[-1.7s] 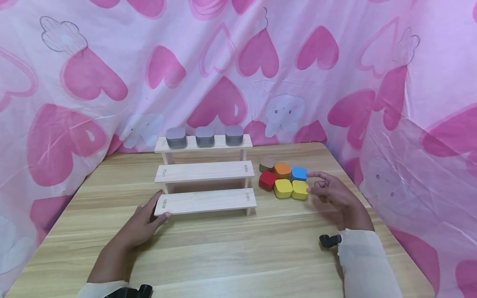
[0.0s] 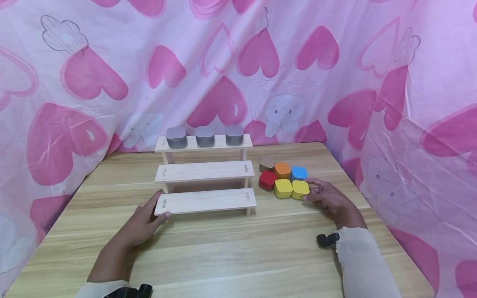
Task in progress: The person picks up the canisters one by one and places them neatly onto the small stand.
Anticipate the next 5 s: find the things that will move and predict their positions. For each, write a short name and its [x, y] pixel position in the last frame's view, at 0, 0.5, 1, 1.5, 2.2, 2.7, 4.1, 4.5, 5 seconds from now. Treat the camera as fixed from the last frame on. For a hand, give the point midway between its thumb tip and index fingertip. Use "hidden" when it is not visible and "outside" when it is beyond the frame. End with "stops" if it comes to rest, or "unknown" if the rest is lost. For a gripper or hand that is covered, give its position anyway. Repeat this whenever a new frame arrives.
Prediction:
yellow square canister: [300, 190] [300, 190] [300, 190] [303, 189] [306, 184] [306, 175] [256, 161] [232, 162] [204, 166]
right hand: [305, 191] [304, 192] [303, 193] [305, 191] [309, 187] [309, 177] [256, 162] [232, 163] [204, 169]

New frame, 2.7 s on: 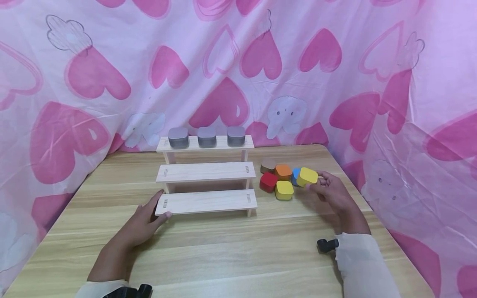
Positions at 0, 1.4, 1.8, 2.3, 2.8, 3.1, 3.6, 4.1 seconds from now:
yellow square canister: [307, 177] [258, 162] [233, 163] [206, 166] [186, 171] [180, 170] [176, 168] [176, 168]
right hand: [310, 179] [257, 164] [233, 164] [205, 170] [185, 176] [180, 173] [176, 173] [176, 171]

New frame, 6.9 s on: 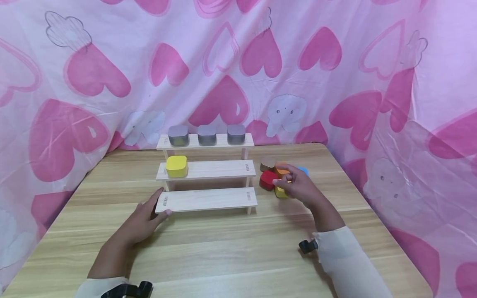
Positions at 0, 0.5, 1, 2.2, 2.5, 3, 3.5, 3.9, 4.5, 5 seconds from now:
yellow square canister: [280, 192] [280, 192] [280, 192] [285, 189] [285, 189] [286, 189] [284, 185] [283, 177] [267, 167] [238, 166]
right hand: [275, 174] [284, 176] [288, 178] [284, 190] [285, 189] [285, 189] [284, 185] [283, 178] [266, 169] [237, 167]

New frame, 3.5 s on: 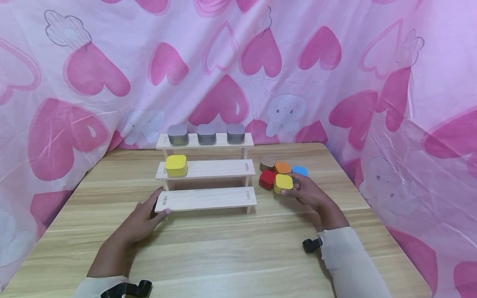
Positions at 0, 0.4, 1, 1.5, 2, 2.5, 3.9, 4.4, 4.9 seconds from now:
yellow square canister: [283, 184] [283, 176] [267, 166] [238, 165] [224, 164] [210, 162] [207, 164] stops
right hand: [283, 185] [282, 178] [266, 168] [237, 167] [223, 166] [208, 163] [206, 165] [208, 164] [217, 165]

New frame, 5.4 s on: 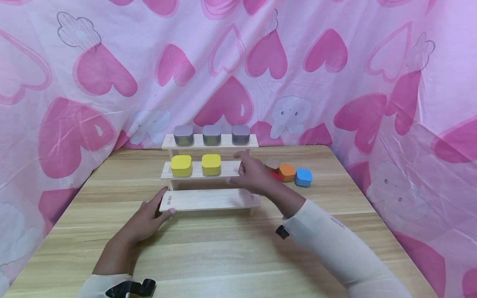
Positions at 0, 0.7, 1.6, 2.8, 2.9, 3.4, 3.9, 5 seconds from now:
right hand: [229, 169] [248, 171] [270, 165] [274, 179] [274, 180] [273, 182] stops

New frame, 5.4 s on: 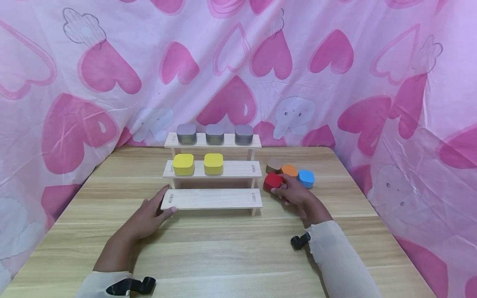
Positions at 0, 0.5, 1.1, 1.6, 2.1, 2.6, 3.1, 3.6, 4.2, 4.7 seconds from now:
red square canister: [273, 182] [271, 182] [277, 171] [277, 165] [264, 165] [250, 166] [247, 164] stops
right hand: [273, 185] [272, 185] [279, 173] [280, 166] [266, 166] [253, 166] [250, 163] stops

